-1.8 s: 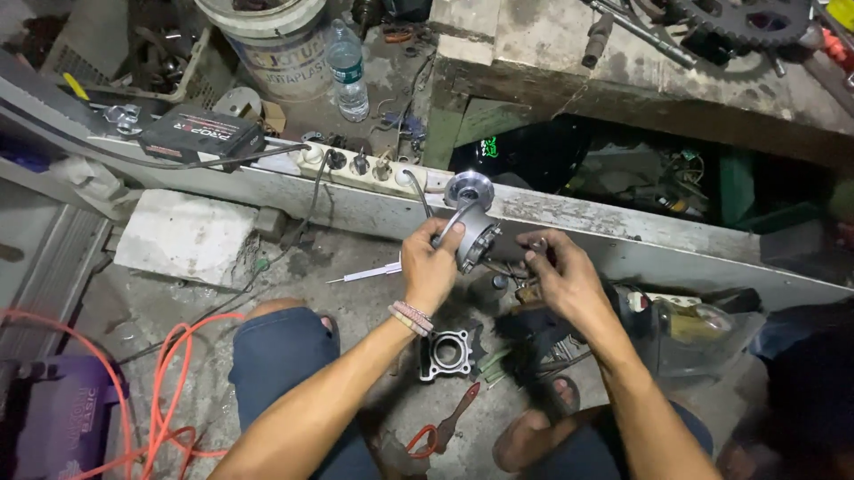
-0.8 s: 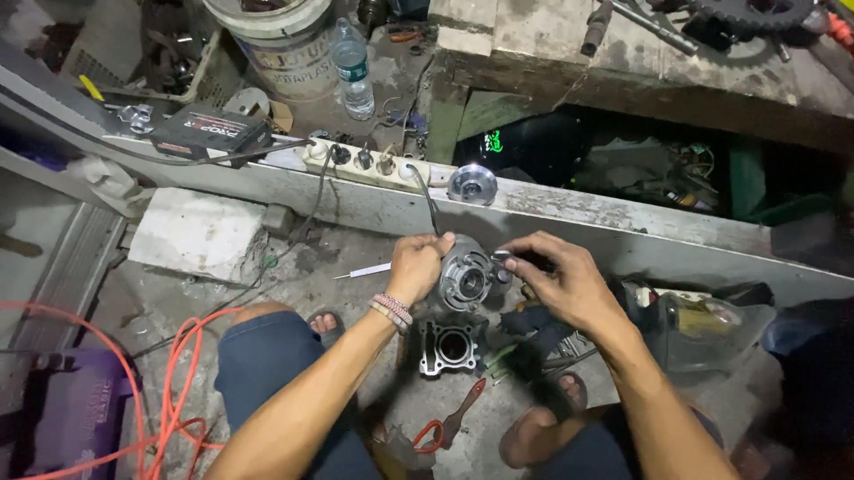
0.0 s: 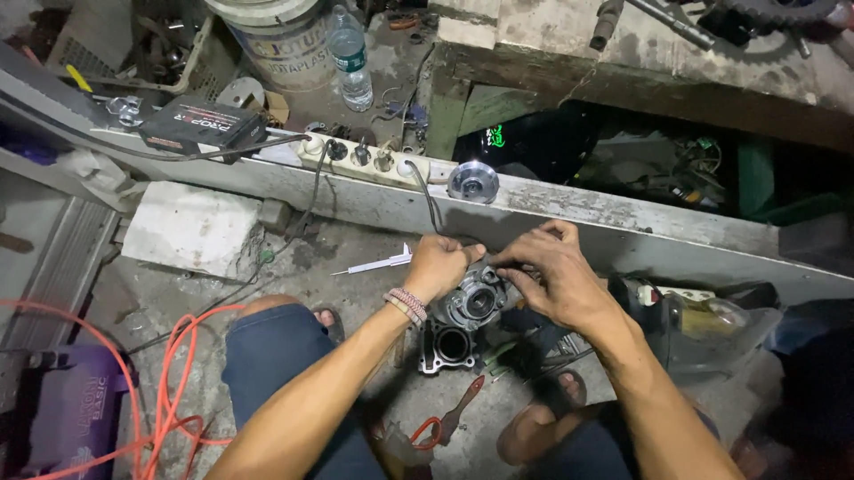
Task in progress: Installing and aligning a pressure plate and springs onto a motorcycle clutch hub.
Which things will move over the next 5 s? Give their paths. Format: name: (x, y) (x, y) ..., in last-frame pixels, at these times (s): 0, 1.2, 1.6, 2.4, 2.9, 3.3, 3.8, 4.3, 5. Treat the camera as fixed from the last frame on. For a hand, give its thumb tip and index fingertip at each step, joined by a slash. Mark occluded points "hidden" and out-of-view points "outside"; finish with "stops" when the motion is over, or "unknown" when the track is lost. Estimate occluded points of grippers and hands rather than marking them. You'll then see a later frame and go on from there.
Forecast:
round silver metal clutch hub: (474, 295) (466, 303) (455, 327) (451, 337) (452, 325) (468, 292) (464, 294) (455, 325) (456, 320)
left hand: (476, 252)/(464, 273) (479, 263)/(468, 277) (474, 288)/(463, 288) (478, 293)/(460, 291) (473, 288)/(458, 288) (476, 247)/(465, 267) (474, 250)/(463, 268) (470, 283)/(466, 287) (468, 279)/(464, 281)
right hand: (501, 271)/(494, 268) (504, 279)/(493, 275) (501, 304)/(489, 304) (498, 313)/(495, 315) (491, 302)/(490, 302) (500, 274)/(495, 267) (508, 271)/(501, 258) (492, 302)/(490, 303) (493, 295)/(496, 294)

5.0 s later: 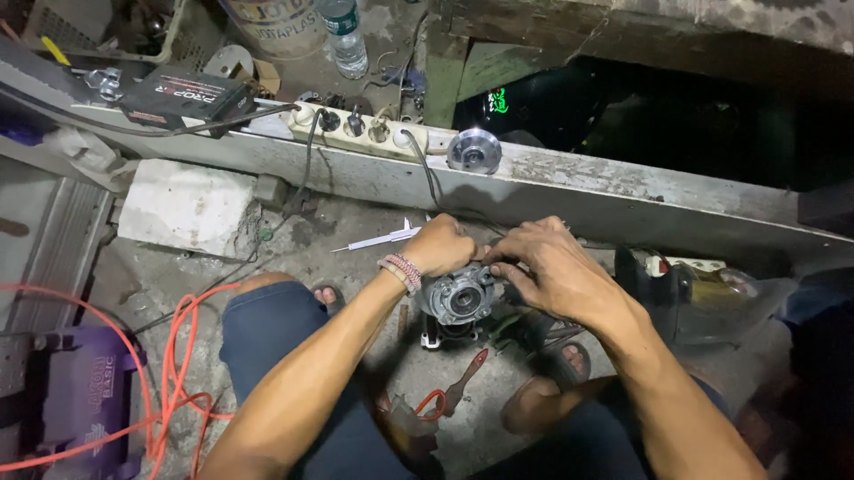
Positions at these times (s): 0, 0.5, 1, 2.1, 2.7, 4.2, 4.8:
round silver metal clutch hub: (458, 295) (465, 281) (468, 233) (490, 209) (498, 186) (491, 191) (487, 196)
steel open-end wrench: hidden hidden (519, 224) (537, 220) (565, 216) (534, 238) (542, 230)
left hand: (469, 253)/(465, 255) (473, 237)/(472, 249) (479, 214)/(467, 219) (482, 216)/(482, 202) (509, 237)/(512, 206) (489, 198)/(482, 180) (488, 197)/(480, 183)
right hand: (494, 270)/(497, 269) (497, 256)/(492, 256) (520, 227)/(516, 221) (511, 215)/(509, 201) (519, 200)/(523, 213) (510, 214)/(514, 205) (509, 211)/(519, 192)

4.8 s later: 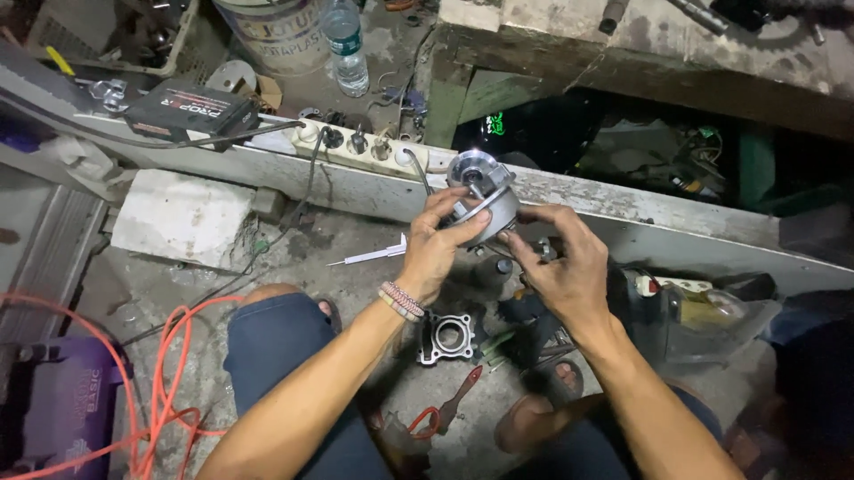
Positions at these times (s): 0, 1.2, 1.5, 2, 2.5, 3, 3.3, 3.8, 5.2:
round silver metal clutch hub: (488, 216) (477, 195) (479, 196) (486, 199) (486, 203) (496, 203) (492, 197) (480, 202) (479, 232)
steel open-end wrench: (542, 249) (592, 223) (577, 234) (560, 226) (567, 235) (611, 202) (543, 214) (544, 227) (552, 243)
left hand: (489, 216)/(481, 202) (457, 175)/(471, 194) (462, 179)/(477, 194) (468, 180)/(477, 195) (473, 185)/(483, 202) (488, 204)/(483, 211) (486, 204)/(483, 197) (464, 208)/(452, 191) (489, 241)/(493, 172)
right hand: (510, 231)/(521, 213) (610, 221)/(604, 210) (542, 225)/(544, 208) (556, 221)/(551, 210) (559, 230)/(557, 219) (627, 183)/(580, 213) (494, 218)/(525, 189) (494, 234)/(507, 209) (522, 250)/(516, 198)

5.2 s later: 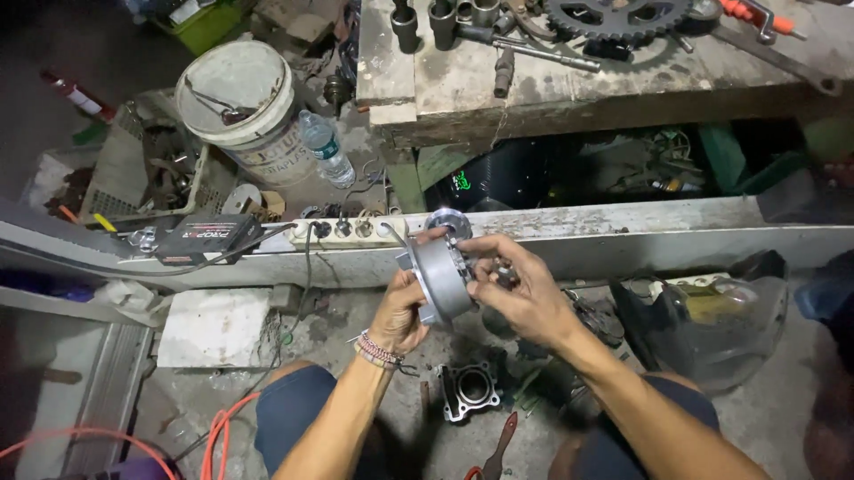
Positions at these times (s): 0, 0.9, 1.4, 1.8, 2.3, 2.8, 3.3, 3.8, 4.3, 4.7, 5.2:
round silver metal clutch hub: (439, 279) (440, 299) (452, 287) (442, 288) (444, 299) (451, 313) (451, 315) (450, 316) (447, 313) (447, 314) (461, 303)
steel open-end wrench: (503, 273) (521, 260) (533, 264) (506, 254) (495, 285) (592, 235) (504, 302) (501, 307) (499, 313) (503, 303) (494, 261)
left hand: (446, 285)/(442, 225) (419, 301)/(432, 266) (424, 293)/(437, 262) (419, 287)/(427, 260) (427, 293)/(426, 270) (417, 320)/(432, 284) (413, 322)/(427, 286) (416, 317)/(427, 291) (409, 321)/(426, 292) (418, 323)/(425, 290) (441, 312)/(455, 288)
right hand: (479, 285)/(463, 243) (509, 293)/(503, 239) (534, 228)/(512, 242) (516, 266)/(498, 230) (521, 293)/(491, 271) (600, 258)/(604, 229) (524, 313)/(502, 295) (517, 320)/(493, 302) (519, 322)/(498, 307) (533, 316)/(511, 294) (495, 276)/(480, 267)

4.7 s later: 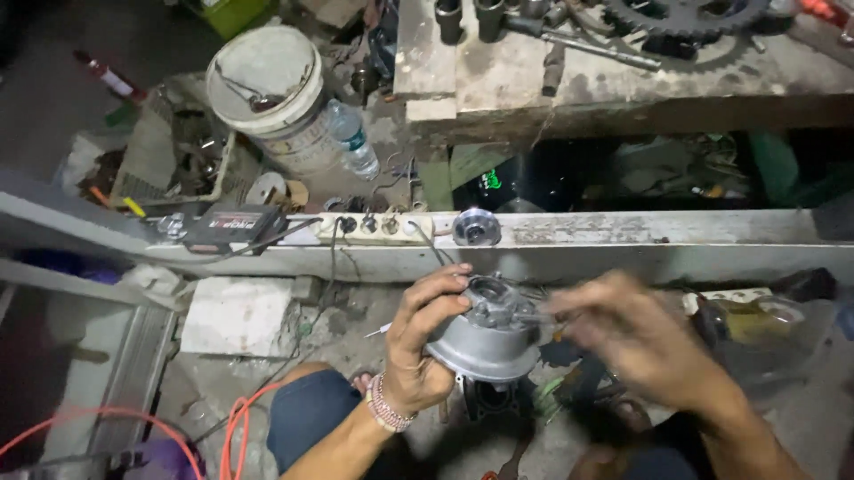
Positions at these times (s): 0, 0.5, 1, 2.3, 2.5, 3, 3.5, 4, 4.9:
round silver metal clutch hub: (486, 331) (496, 316) (475, 287) (472, 305) (470, 293) (473, 295) (472, 296) (477, 294) (491, 305)
steel open-end wrench: (540, 317) (532, 272) (519, 266) (519, 306) (520, 295) (517, 299) (518, 294) (532, 285) (547, 277)
left hand: (454, 338)/(463, 304) (476, 325)/(493, 302) (482, 317)/(429, 231) (490, 286)/(480, 294) (477, 278)/(465, 283) (479, 281)/(469, 287) (477, 272)/(468, 283) (467, 256)/(470, 263) (493, 294)/(482, 304)
right hand: (572, 333)/(549, 309) (533, 288)/(515, 276) (512, 282)/(512, 281) (494, 312)/(501, 293) (498, 299)/(503, 281) (498, 309)/(502, 287) (498, 298)/(506, 284) (508, 294)/(506, 267) (511, 281)/(524, 281)

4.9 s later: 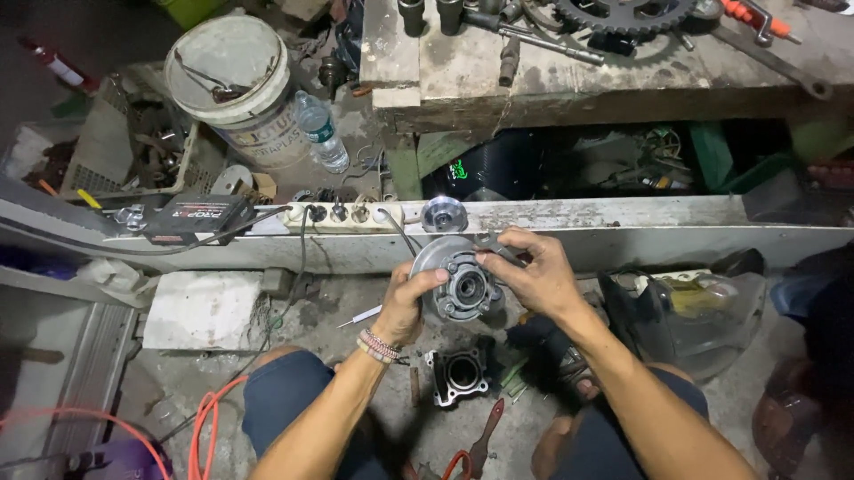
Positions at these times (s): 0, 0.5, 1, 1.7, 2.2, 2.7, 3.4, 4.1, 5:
round silver metal clutch hub: (455, 279) (447, 275) (440, 277) (440, 284) (451, 269) (439, 266) (448, 268) (451, 274) (451, 275)
steel open-end wrench: (507, 255) (508, 250) (497, 268) (501, 279) (510, 243) (503, 256) (513, 249) (515, 255) (509, 248)
left hand: (457, 268)/(448, 279) (439, 253)/(440, 272) (426, 247)/(433, 260) (421, 249)/(425, 271) (425, 234)/(442, 236) (416, 232)/(431, 233) (425, 236)/(429, 236) (429, 239)/(438, 247) (443, 243)/(441, 257)
right hand: (475, 260)/(486, 259) (470, 265)/(486, 237) (469, 278)/(471, 246) (467, 284)/(465, 271) (475, 252)/(481, 238) (462, 257)/(473, 245) (482, 257)/(486, 247) (478, 265)/(486, 252) (477, 257)/(482, 246)

